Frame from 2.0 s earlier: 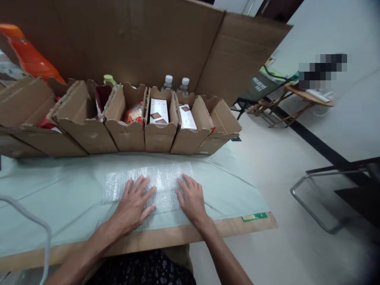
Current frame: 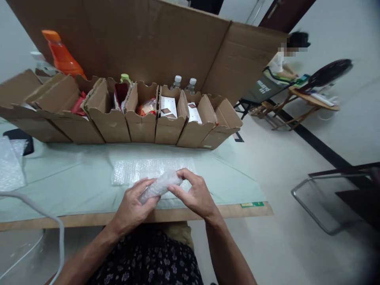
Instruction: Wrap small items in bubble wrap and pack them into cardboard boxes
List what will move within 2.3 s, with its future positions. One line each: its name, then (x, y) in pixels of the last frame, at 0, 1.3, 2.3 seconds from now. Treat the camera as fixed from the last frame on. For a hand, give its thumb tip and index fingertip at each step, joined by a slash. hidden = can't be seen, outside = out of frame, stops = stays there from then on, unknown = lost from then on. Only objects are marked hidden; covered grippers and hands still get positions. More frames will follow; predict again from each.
left hand: (156, 194)/(155, 179) (119, 185)/(120, 184) (143, 194)/(151, 180)
right hand: (170, 184)/(176, 182) (189, 187)/(189, 183) (146, 113)/(142, 115)

